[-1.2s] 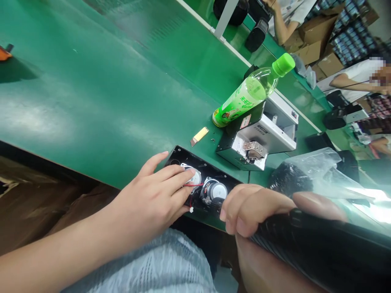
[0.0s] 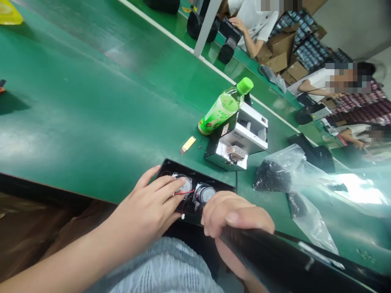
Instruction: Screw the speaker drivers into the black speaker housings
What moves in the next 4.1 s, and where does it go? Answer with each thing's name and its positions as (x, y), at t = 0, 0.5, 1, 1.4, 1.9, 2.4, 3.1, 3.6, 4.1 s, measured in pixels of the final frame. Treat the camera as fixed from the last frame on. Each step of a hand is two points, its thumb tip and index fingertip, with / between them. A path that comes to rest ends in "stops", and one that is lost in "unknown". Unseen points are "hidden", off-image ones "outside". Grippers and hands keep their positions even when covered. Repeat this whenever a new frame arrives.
black electric screwdriver: (287, 260) outside (352, 124) (356, 160) (308, 150) (299, 150) (271, 155) (387, 158) (358, 117)
black speaker housing with two drivers: (194, 190) (204, 189) (211, 191) (210, 192) (210, 193) (208, 192) stops
left hand: (179, 205)/(185, 197) (191, 200)/(192, 201) (190, 188)/(196, 178) (194, 188)/(200, 184) (198, 185)/(198, 186) (195, 187)/(198, 186) (188, 187)/(196, 186) stops
right hand: (233, 238)/(224, 227) outside/(379, 125) (390, 137)/(319, 105) (390, 166)/(311, 136) (331, 166)/(269, 137) (315, 165)/(264, 136) (283, 171)/(239, 146) outside/(330, 124) (387, 130)/(320, 98)

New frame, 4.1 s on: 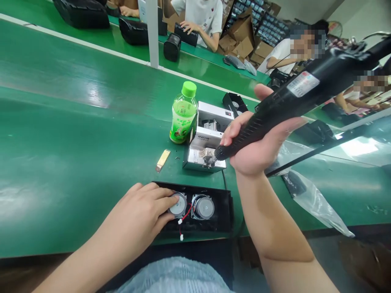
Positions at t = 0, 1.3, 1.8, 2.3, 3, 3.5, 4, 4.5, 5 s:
black electric screwdriver: (287, 102) hidden (311, 240) (266, 226) (255, 234) (238, 289) (264, 265) (271, 104) (273, 133)
left hand: (170, 211)/(179, 203) (184, 228)/(185, 233) (166, 216)/(170, 206) (173, 208)/(180, 201) (174, 211)/(182, 202) (175, 212)/(180, 205) (168, 212)/(178, 203) (182, 205)/(188, 200) (177, 226)/(187, 220)

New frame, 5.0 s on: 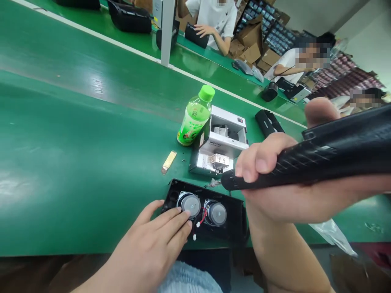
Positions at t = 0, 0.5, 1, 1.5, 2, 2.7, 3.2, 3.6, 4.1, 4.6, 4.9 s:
black electric screwdriver: (327, 155) (235, 154) (222, 151) (219, 152) (205, 155) (320, 151) (311, 121) (286, 121) hidden (226, 202) (317, 170)
black speaker housing with two drivers: (204, 212) (200, 214) (199, 212) (199, 212) (200, 213) (202, 212) (202, 210) (202, 210) (198, 217) (196, 218) (203, 214)
left hand: (185, 234)/(193, 228) (183, 237)/(193, 227) (181, 234)/(192, 228) (182, 232)/(191, 227) (184, 228)/(193, 225) (173, 227)/(191, 228) (176, 221)/(168, 185) (176, 221)/(170, 186) (180, 227)/(171, 189) (183, 233)/(170, 189) (180, 214)/(177, 212)

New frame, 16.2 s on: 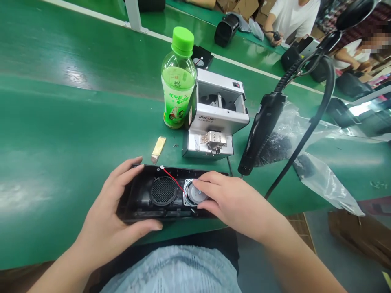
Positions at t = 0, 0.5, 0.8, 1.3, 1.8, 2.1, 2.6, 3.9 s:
black electric screwdriver: (261, 133) (261, 133) (261, 133) (336, 143) hidden hidden hidden hidden
black speaker housing with mesh opening: (171, 194) (170, 194) (161, 192) stops
silver speaker driver with red wire: (195, 192) (194, 192) (188, 189) stops
left hand: (162, 215)/(144, 166) (149, 206)/(143, 167) unknown
right hand: (200, 204)/(195, 190) (196, 207)/(194, 187) (255, 146)/(291, 123) (358, 149)/(302, 133) unknown

